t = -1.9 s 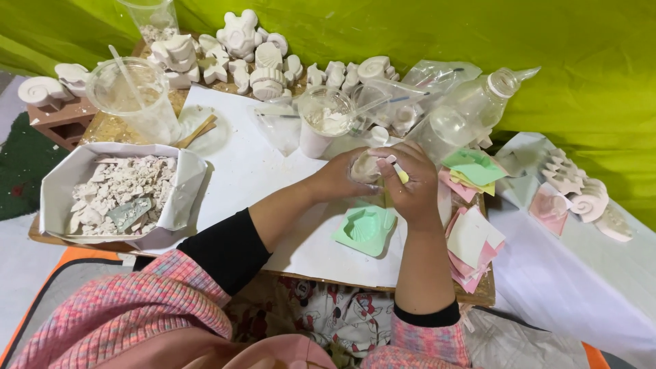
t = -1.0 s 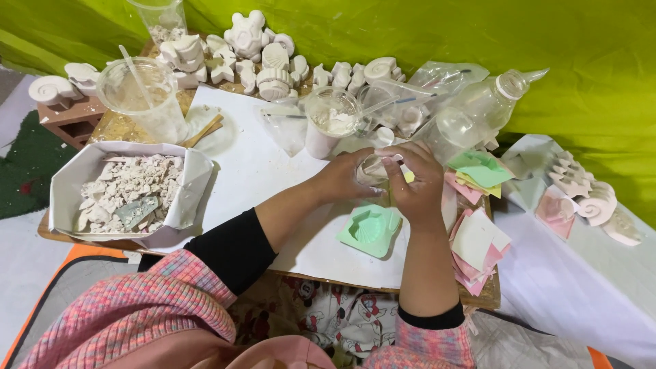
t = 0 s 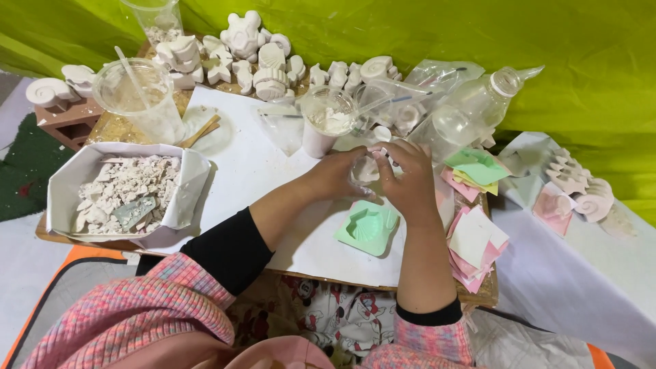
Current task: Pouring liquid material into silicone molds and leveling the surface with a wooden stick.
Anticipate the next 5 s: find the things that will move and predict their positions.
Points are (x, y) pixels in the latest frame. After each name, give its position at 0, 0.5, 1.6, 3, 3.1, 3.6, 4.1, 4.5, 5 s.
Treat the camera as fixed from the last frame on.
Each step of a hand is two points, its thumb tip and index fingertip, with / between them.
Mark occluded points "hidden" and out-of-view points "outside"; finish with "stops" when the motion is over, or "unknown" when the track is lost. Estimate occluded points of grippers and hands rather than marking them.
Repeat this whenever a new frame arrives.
clear plastic cup of white powder: (326, 119) (326, 119) (326, 119) (354, 137) (353, 135) (348, 130) (347, 126) (353, 136) (355, 136)
clear plastic spoon: (374, 157) (375, 155) (379, 154) (381, 138) (380, 136) (374, 137) (367, 146) (377, 146) (385, 141)
left hand: (367, 196)/(371, 160) (354, 193)/(367, 157) (344, 133)/(314, 69) (353, 161)/(353, 108) (354, 160)/(354, 106) (350, 153)/(348, 99) (354, 149)/(347, 95) (352, 159)/(359, 107) (362, 157)/(357, 105)
right hand: (376, 149)/(367, 145) (374, 149)/(368, 144) (374, 158)/(379, 136) (399, 142)/(388, 137) (392, 145)/(379, 135) (384, 149)/(374, 137) (377, 148)/(374, 145) (386, 144)/(385, 142) (408, 134)/(405, 137)

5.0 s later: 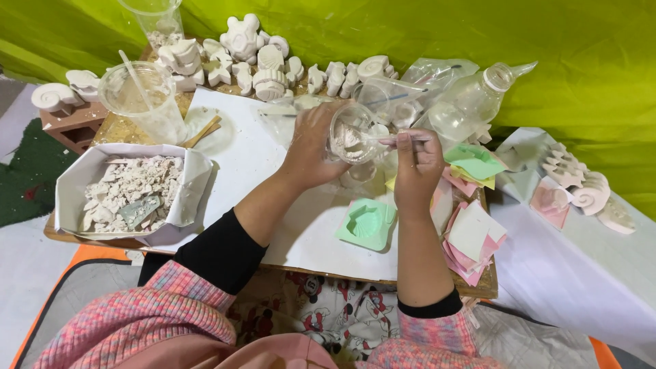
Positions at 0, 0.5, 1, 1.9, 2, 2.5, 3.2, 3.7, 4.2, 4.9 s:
clear plastic cup of white powder: (352, 134) (344, 127) (335, 119) (336, 122) (337, 122) (349, 133) (350, 134) (352, 137) (344, 131) (336, 125)
clear plastic spoon: (381, 139) (399, 137) (407, 149) (385, 160) (391, 157) (373, 148) (372, 152) (380, 141) (404, 144) (395, 154)
left hand: (359, 156)/(353, 105) (357, 148)/(342, 99) (349, 139)/(327, 90) (352, 140)/(328, 91) (351, 141)/(329, 91) (354, 154)/(349, 102) (343, 157)/(345, 106) (356, 161)/(352, 114) (351, 150)/(342, 110) (346, 140)/(330, 98)
right hand: (404, 132)/(401, 135) (439, 130)/(436, 135) (447, 132)/(444, 140) (394, 157)/(389, 153) (403, 156)/(401, 153) (376, 151)/(375, 150) (377, 150)/(379, 148) (415, 133)/(416, 135) (450, 135)/(448, 137) (414, 139)/(420, 126)

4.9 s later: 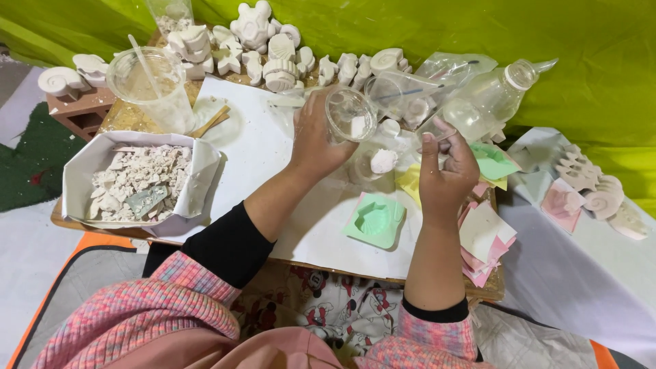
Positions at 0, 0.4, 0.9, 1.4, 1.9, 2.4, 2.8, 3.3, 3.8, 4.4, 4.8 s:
clear plastic cup of white powder: (347, 117) (349, 120) (352, 119) (356, 123) (362, 125) (369, 128) (361, 123) (345, 112) (346, 113) (351, 106) (349, 106)
clear plastic spoon: (408, 150) (406, 152) (394, 156) (421, 150) (380, 147) (394, 135) (411, 133) (412, 152) (399, 158) (402, 150) (388, 151)
left hand: (358, 133)/(342, 89) (360, 137)/(346, 94) (360, 139)/(347, 96) (366, 142)/(356, 93) (360, 149)/(365, 94) (367, 153)/(368, 97) (370, 145)/(359, 97) (357, 131)/(336, 84) (359, 135)/(336, 85) (369, 126)/(337, 76) (370, 127)/(334, 77)
right hand: (429, 135)/(436, 121) (418, 136)/(429, 117) (393, 152)/(399, 131) (446, 160)/(457, 151) (380, 155)/(383, 153) (423, 134)/(422, 136) (464, 132)/(463, 133) (441, 140)/(443, 138) (404, 160)/(407, 153) (410, 146)/(426, 114) (392, 143)/(392, 137)

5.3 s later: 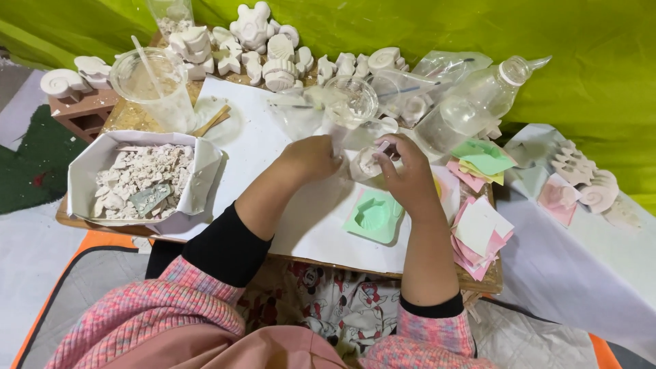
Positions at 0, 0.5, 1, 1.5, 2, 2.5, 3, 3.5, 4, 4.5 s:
left hand: (339, 162)/(325, 160) (362, 184)/(365, 156) (355, 184)/(358, 163) stops
right hand: (375, 153)/(377, 142) (382, 147)/(386, 142) (380, 148)/(381, 146) (382, 152)/(381, 149) (381, 153)/(382, 152) (380, 157)/(378, 157) (374, 154)/(373, 153) (374, 152)/(369, 152) (378, 151)/(371, 150) (381, 146)/(377, 148)

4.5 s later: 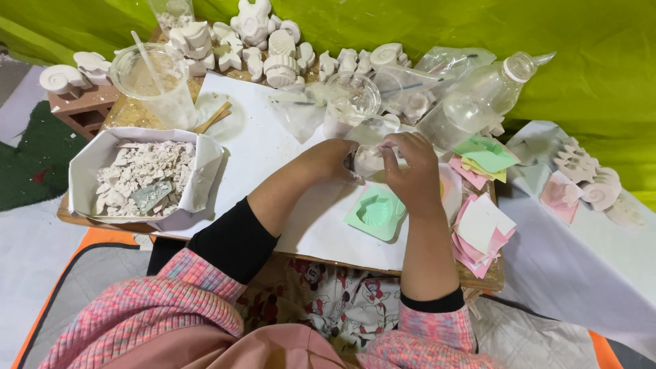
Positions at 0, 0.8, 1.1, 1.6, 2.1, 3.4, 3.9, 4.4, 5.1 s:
clear plastic cup of white powder: (348, 104) (348, 104) (348, 104) (348, 104) (348, 104) (350, 101) (349, 100) (352, 96) (367, 116)
clear plastic spoon: (380, 150) (374, 152) (372, 155) (381, 149) (382, 152) (383, 150) (424, 131) (424, 141) (385, 127)
left hand: (354, 181)/(357, 159) (351, 178)/(357, 154) (353, 179)/(359, 153) (354, 179)/(358, 155) (354, 179)/(358, 153) (360, 134)/(332, 81) (366, 123)/(335, 78) (369, 121)/(342, 69) (377, 139)/(364, 82)
right hand: (382, 143)/(378, 144) (379, 146)/(371, 145) (373, 152)/(366, 154) (382, 144)/(377, 145) (378, 150)/(376, 149) (381, 147)/(378, 146) (440, 128)/(448, 110) (442, 146)/(457, 130) (401, 145)/(391, 132)

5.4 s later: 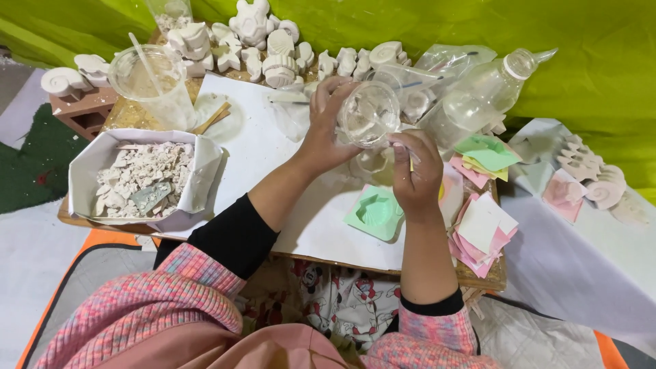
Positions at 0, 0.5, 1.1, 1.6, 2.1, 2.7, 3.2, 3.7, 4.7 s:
clear plastic cup of white powder: (365, 116) (367, 112) (361, 103) (337, 90) (344, 93) (354, 101) (370, 117) (355, 103) (357, 103)
clear plastic spoon: (385, 129) (384, 135) (404, 126) (418, 147) (395, 162) (391, 169) (396, 144) (389, 151) (388, 150)
left hand: (377, 139)/(364, 81) (375, 137)/(369, 85) (373, 127)/(352, 80) (362, 110)/(321, 66) (366, 114)/(327, 67) (372, 122)/(342, 74) (381, 142)/(364, 94) (373, 120)/(340, 78) (361, 181)/(367, 149)
right hand: (400, 145)/(386, 137) (409, 138)/(392, 135) (464, 132)/(447, 130) (459, 140)/(445, 144) (403, 165)/(400, 164) (401, 172)/(394, 177) (411, 157)/(402, 146) (394, 148)/(401, 138) (386, 144)/(384, 143)

